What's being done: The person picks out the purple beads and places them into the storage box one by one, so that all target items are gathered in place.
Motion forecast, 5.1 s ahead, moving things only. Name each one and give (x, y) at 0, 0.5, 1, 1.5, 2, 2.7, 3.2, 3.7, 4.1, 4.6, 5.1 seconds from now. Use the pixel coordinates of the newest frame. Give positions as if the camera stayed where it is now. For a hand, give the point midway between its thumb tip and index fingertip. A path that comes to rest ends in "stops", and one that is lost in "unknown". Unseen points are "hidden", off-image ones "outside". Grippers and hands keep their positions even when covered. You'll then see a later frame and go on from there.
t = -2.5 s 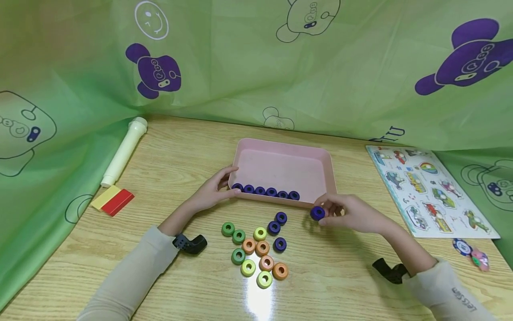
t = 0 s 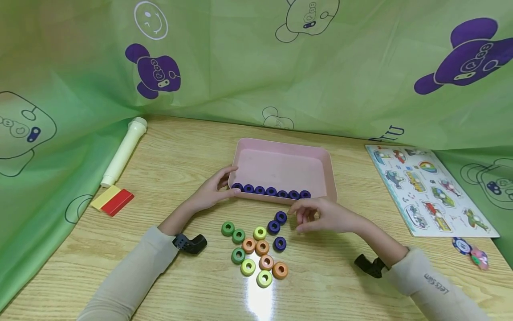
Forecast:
purple bead: (280, 243) (280, 243) (282, 245) (282, 204) (283, 179) (280, 181) (278, 184) stops
right hand: (299, 225) (287, 245) (287, 250) (287, 207) (288, 182) (286, 182) (285, 184) (290, 179) (292, 203) (287, 219) (287, 229)

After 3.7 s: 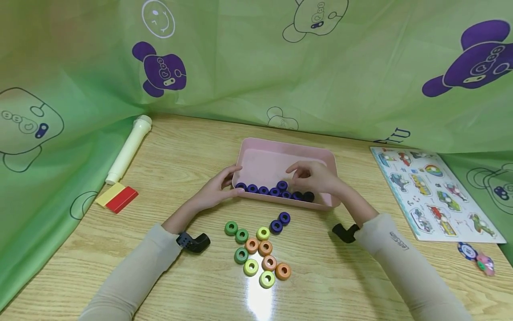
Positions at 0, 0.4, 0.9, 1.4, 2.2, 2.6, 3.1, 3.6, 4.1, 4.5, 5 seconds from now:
purple bead: (284, 218) (284, 218) (284, 218) (288, 227) (304, 184) (302, 178) (297, 184) (294, 186) stops
right hand: (295, 179) (297, 204) (292, 220) (291, 230) (311, 188) (309, 182) (304, 187) (302, 186) (302, 186) (302, 182) (287, 217)

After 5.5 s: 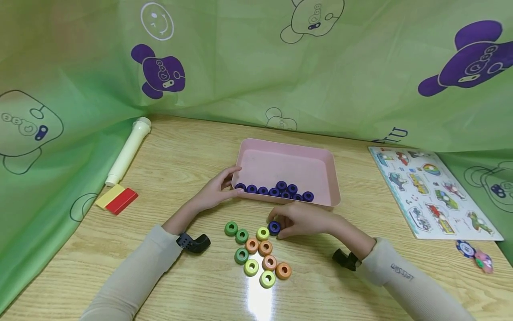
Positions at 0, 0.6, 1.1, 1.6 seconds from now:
purple bead: (274, 227) (270, 209) (266, 175) (264, 176)
right hand: (278, 231) (274, 211) (271, 177) (269, 178)

